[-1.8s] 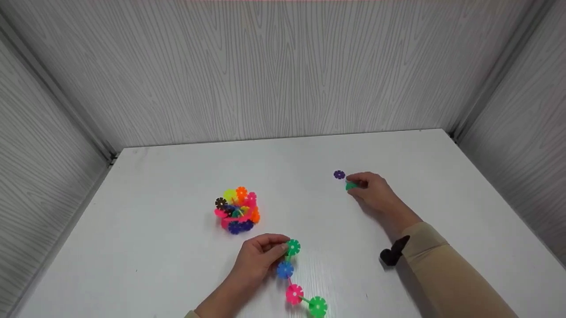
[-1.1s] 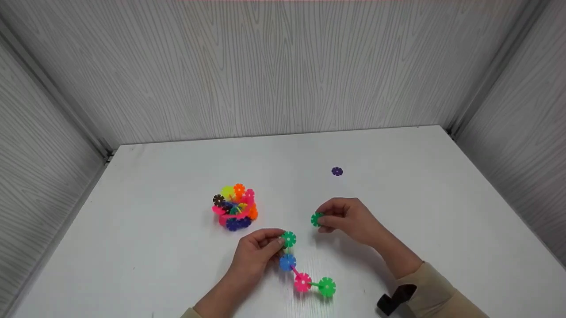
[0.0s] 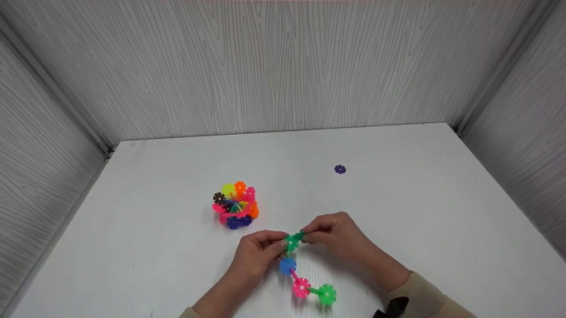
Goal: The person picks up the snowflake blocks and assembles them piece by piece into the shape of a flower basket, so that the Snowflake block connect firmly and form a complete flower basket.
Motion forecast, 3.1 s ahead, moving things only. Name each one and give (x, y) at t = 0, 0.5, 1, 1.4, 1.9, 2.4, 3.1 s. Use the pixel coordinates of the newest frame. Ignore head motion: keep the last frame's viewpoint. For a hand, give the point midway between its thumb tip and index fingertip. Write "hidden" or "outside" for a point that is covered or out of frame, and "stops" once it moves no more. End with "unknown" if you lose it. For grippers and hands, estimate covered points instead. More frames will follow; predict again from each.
dark green snowflake block: (299, 237) (299, 239) (299, 236) (310, 218) (299, 236) (293, 230) (293, 231)
multicolored snowflake block chain: (287, 266) (284, 268) (285, 265) (290, 237) (285, 267) (290, 265) (290, 265)
right hand: (299, 231) (298, 234) (300, 229) (309, 214) (298, 229) (328, 186) (336, 163)

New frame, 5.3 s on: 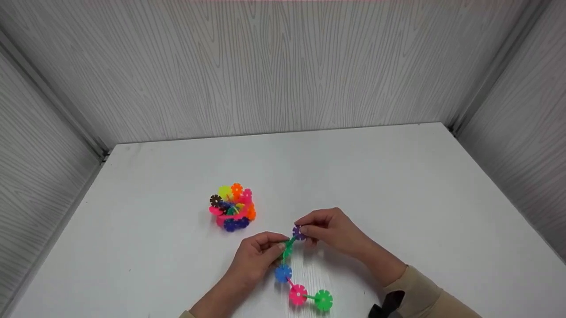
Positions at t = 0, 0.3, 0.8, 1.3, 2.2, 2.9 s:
dark green snowflake block: (291, 242) (291, 243) (292, 239) (291, 237) (294, 238) (315, 193)
purple snowflake block: (299, 233) (298, 233) (300, 230) (300, 230) (302, 232) (323, 198)
multicolored snowflake block chain: (283, 274) (283, 273) (285, 272) (284, 269) (282, 270) (286, 202)
right hand: (295, 224) (295, 224) (296, 223) (295, 221) (297, 222) (321, 190)

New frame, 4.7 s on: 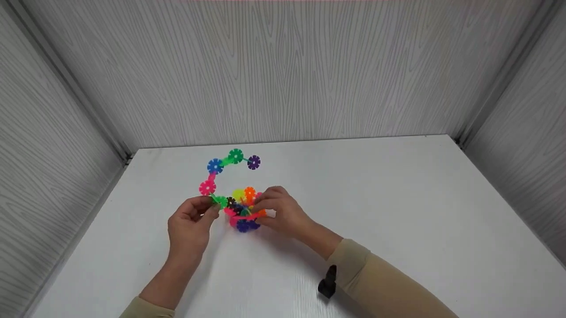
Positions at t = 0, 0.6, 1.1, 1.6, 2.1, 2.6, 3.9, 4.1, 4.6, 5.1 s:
dark green snowflake block: (245, 159) (262, 166) (281, 167) (283, 170) (281, 171) (285, 173) (289, 172) (292, 175) (300, 187) (303, 191)
purple snowflake block: (254, 163) (271, 169) (288, 170) (291, 172) (287, 174) (291, 175) (294, 175) (297, 178) (303, 193) (306, 197)
multicolored snowflake block chain: (215, 166) (234, 172) (255, 175) (259, 178) (259, 180) (264, 180) (271, 180) (271, 180) (274, 182) (278, 181)
multicolored snowflake block basket: (245, 210) (260, 210) (278, 204) (278, 204) (278, 204) (279, 204) (283, 203) (286, 208) (287, 214) (287, 214)
left hand: (213, 198) (230, 204) (252, 205) (258, 209) (258, 210) (261, 211) (264, 208) (260, 206) (257, 202) (254, 201)
right hand: (250, 212) (262, 213) (271, 211) (272, 209) (272, 210) (269, 209) (273, 207) (290, 192) (301, 187) (304, 194)

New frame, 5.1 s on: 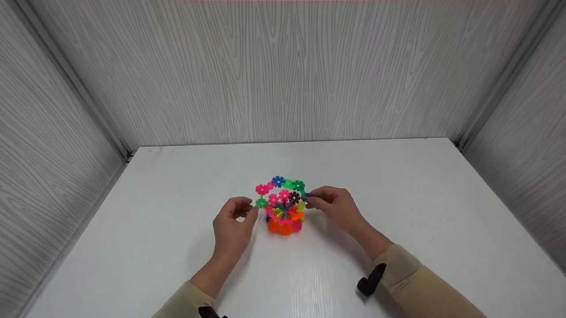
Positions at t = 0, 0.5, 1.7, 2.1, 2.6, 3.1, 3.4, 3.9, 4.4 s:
dark green snowflake block: (302, 192) (302, 191) (295, 202) stops
purple snowflake block: (306, 197) (307, 197) (300, 210) stops
multicolored snowflake block basket: (286, 214) (286, 210) (277, 205) stops
left hand: (254, 200) (298, 212) (288, 210) stops
right hand: (304, 195) (304, 194) (298, 207) stops

